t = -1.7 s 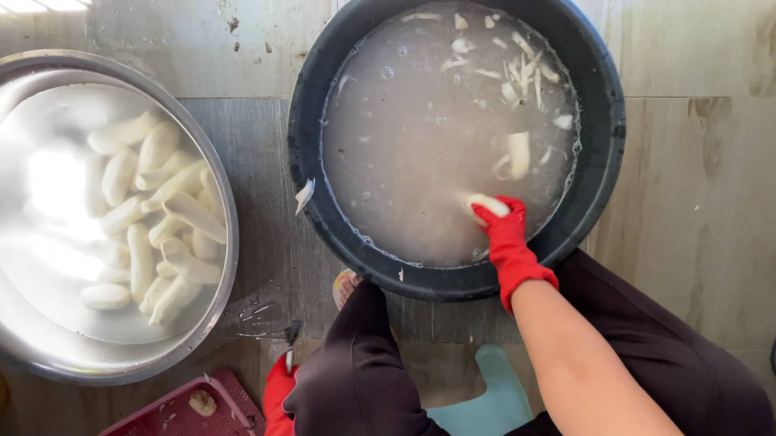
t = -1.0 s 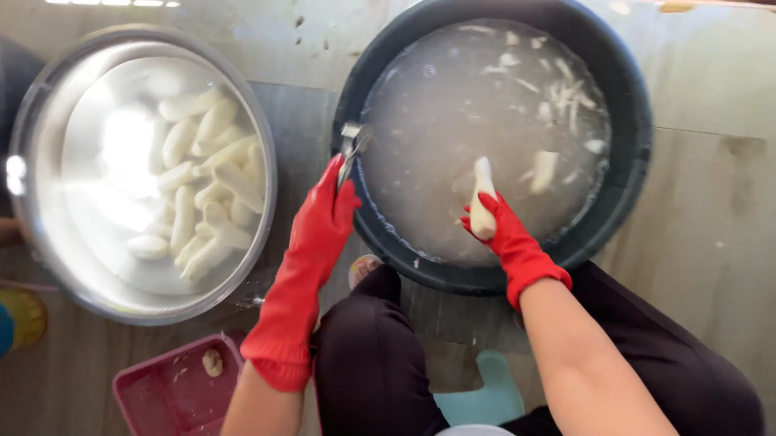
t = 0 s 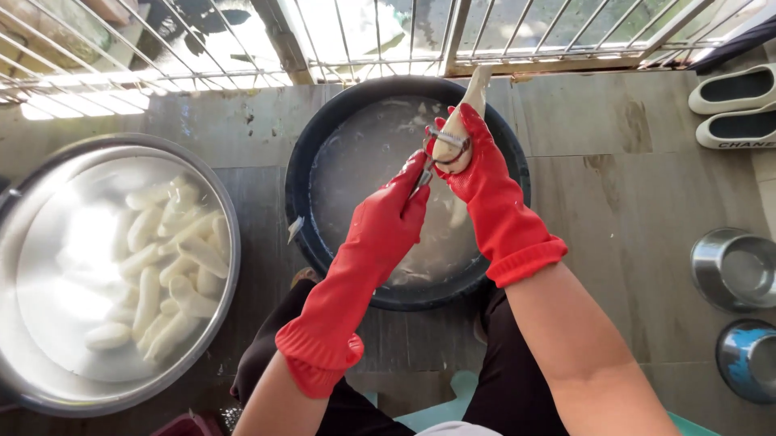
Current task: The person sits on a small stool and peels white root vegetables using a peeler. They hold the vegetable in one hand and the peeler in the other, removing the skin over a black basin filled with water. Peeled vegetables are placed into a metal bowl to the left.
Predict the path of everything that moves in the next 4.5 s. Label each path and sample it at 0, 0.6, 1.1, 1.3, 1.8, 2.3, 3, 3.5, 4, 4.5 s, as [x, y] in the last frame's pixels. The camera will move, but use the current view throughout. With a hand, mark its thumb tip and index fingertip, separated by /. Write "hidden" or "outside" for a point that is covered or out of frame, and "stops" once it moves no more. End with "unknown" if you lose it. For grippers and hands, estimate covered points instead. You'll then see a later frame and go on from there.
white tapered root vegetable: [461, 127] [472, 120] [475, 137] [477, 138] [484, 135] [484, 135] [484, 131] [495, 129] [446, 149] [444, 173]
metal Y-shaped peeler: [434, 163] [432, 157] [440, 162] [440, 162] [449, 164] [445, 169] [432, 169] [433, 166] [423, 184] [382, 165]
left hand: [422, 190]/[422, 153] [412, 185]/[421, 153] [413, 187]/[428, 156] [415, 190]/[429, 157] [431, 195]/[438, 163] [422, 193]/[431, 162] [414, 198]/[424, 168] [410, 185]/[421, 156] [404, 158]/[377, 191] [370, 130]/[355, 165]
right hand: [476, 112]/[453, 113] [487, 109]/[471, 111] [482, 113]/[474, 125] [486, 111]/[478, 124] [504, 117]/[487, 120] [499, 119]/[479, 122] [503, 125]/[472, 113] [511, 99]/[489, 111] [464, 131]/[430, 154] [443, 150]/[417, 149]

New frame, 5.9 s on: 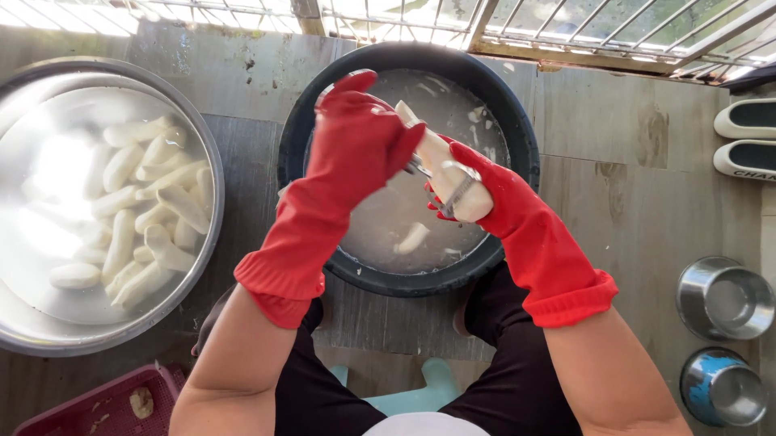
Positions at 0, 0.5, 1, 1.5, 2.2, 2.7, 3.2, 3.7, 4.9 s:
metal Y-shaped peeler: [430, 177] [414, 158] [395, 144] [377, 141] [408, 166] [413, 165] [361, 123] [347, 117] [387, 148]
left hand: [410, 116]/[380, 151] [401, 109]/[382, 146] [381, 100]/[362, 141] [363, 91]/[349, 136] [391, 115]/[364, 141] [403, 118]/[372, 142] [338, 79]/[324, 122] [318, 73]/[304, 120] [375, 99]/[352, 134]
right hand: [458, 153]/[433, 143] [462, 146]/[446, 146] [462, 148]/[439, 155] [467, 143]/[439, 165] [454, 150]/[432, 173] [454, 158]/[427, 174] [458, 148]/[433, 163] [467, 145]/[437, 165] [452, 151]/[425, 186]

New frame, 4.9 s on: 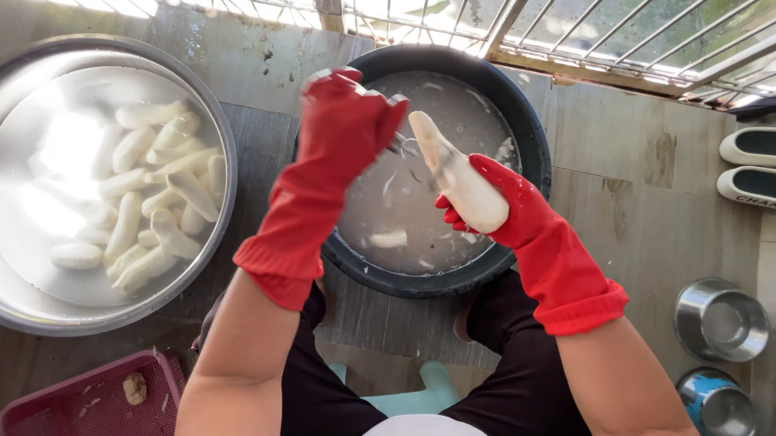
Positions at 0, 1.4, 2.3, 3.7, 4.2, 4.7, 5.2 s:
metal Y-shaped peeler: [410, 149] [440, 182] [387, 129] [449, 187] [371, 120] [408, 140] [432, 171]
left hand: [403, 100]/[375, 133] [431, 122]/[403, 159] [391, 93]/[373, 122] [453, 138]/[420, 156] [363, 76]/[347, 115] [397, 93]/[372, 127] [423, 113]/[399, 149]
right hand: [473, 157]/[442, 190] [478, 159]/[446, 177] [485, 161]/[453, 187] [482, 158]/[454, 174] [498, 154]/[460, 177] [481, 153]/[450, 176] [479, 155]/[450, 168]

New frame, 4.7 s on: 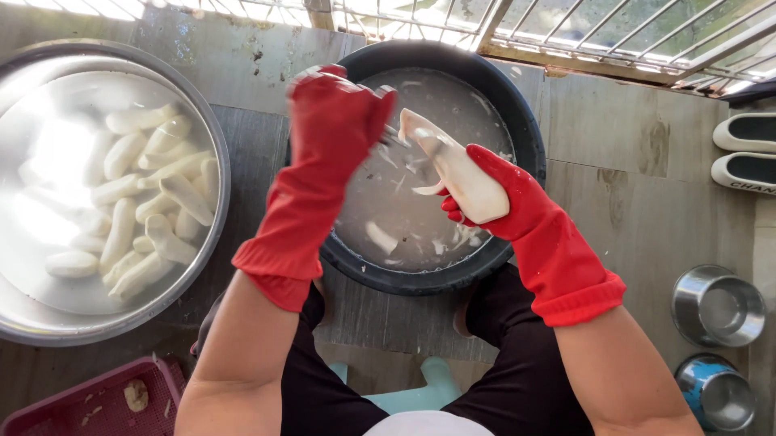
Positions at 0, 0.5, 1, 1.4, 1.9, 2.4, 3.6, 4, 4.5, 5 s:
white tapered root vegetable: [460, 171] [461, 175] [459, 177] [462, 175] [455, 190] [458, 183] [493, 121] [505, 132] [516, 131] [532, 125]
metal Y-shaped peeler: [400, 139] [425, 169] [434, 182] [406, 145] [414, 166] [373, 124] [457, 157] [446, 181] [481, 151] [438, 169]
left hand: [387, 93]/[364, 127] [414, 111]/[391, 149] [427, 132]/[399, 158] [391, 95]/[366, 127] [405, 110]/[377, 139] [347, 77]/[326, 115] [442, 175]/[442, 155] [431, 194]/[431, 181] [460, 171]/[464, 155] [427, 186]/[426, 165]
right hand: [474, 151]/[443, 174] [472, 152]/[443, 167] [481, 153]/[444, 177] [482, 150]/[441, 186] [485, 165]/[445, 193] [475, 169]/[444, 173] [507, 103]/[490, 99] [539, 105]/[512, 104] [546, 105]/[514, 106] [564, 108]/[540, 99]

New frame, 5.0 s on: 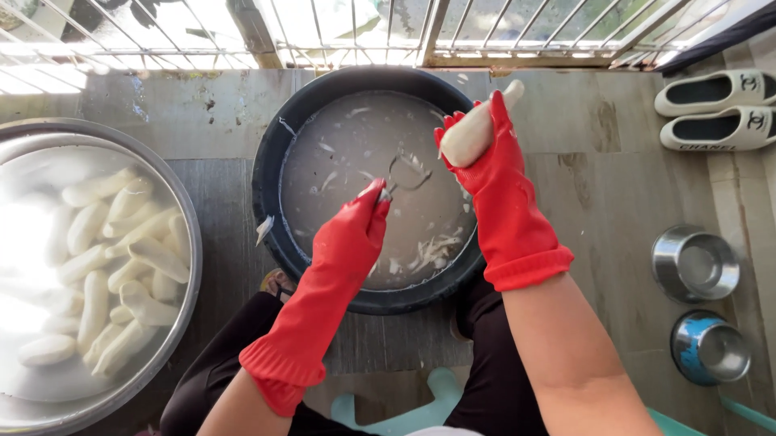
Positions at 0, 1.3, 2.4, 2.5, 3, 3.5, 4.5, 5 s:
white tapered root vegetable: [474, 130] [458, 124] [477, 136] [471, 134] [451, 125] [474, 116] [426, 136] [422, 141]
metal Y-shaped peeler: [394, 187] [393, 176] [390, 193] [390, 181] [419, 163] [400, 183] [382, 154] [385, 168]
left hand: [386, 205]/[383, 184] [384, 199]/[384, 185] [380, 209]/[378, 199] [376, 197]/[376, 188] [400, 186]/[402, 168] [391, 204]/[391, 194] [367, 177]/[367, 166] [372, 187]/[371, 179]
right hand: [498, 110]/[477, 103] [485, 117]/[468, 97] [516, 113]/[481, 100] [509, 109]/[472, 98] [467, 113]/[443, 108] [491, 121]/[467, 105] [441, 149]/[419, 133] [436, 156]/[419, 141]

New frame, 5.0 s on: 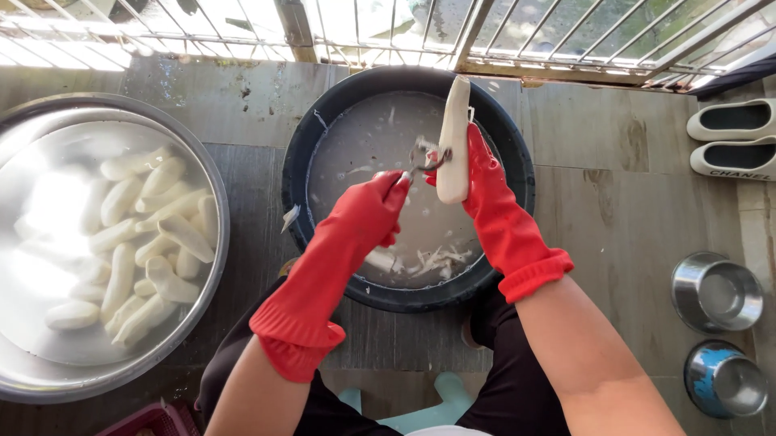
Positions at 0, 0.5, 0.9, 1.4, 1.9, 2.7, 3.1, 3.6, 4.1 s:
white tapered root vegetable: [453, 143] [422, 212] [430, 226] [408, 216] [415, 230] [433, 212] [433, 232] [443, 209] [445, 201]
metal Y-shaped peeler: [417, 167] [364, 220] [371, 238] [373, 198] [373, 237] [390, 225] [372, 220] [415, 214] [411, 215]
left hand: [403, 184]/[401, 177] [361, 241]/[359, 231] [370, 248]/[368, 241] [392, 184]/[389, 184] [393, 228]/[388, 227] [410, 220]/[410, 216] [381, 230]/[371, 223] [414, 224]/[412, 217] [409, 224]/[408, 215]
right hand: [467, 159]/[450, 143] [414, 214]/[430, 205] [419, 236]/[432, 231] [428, 210]/[421, 216] [442, 221]/[439, 217] [463, 197]/[447, 191] [451, 213]/[442, 214] [462, 191]/[451, 191] [464, 184]/[453, 185]

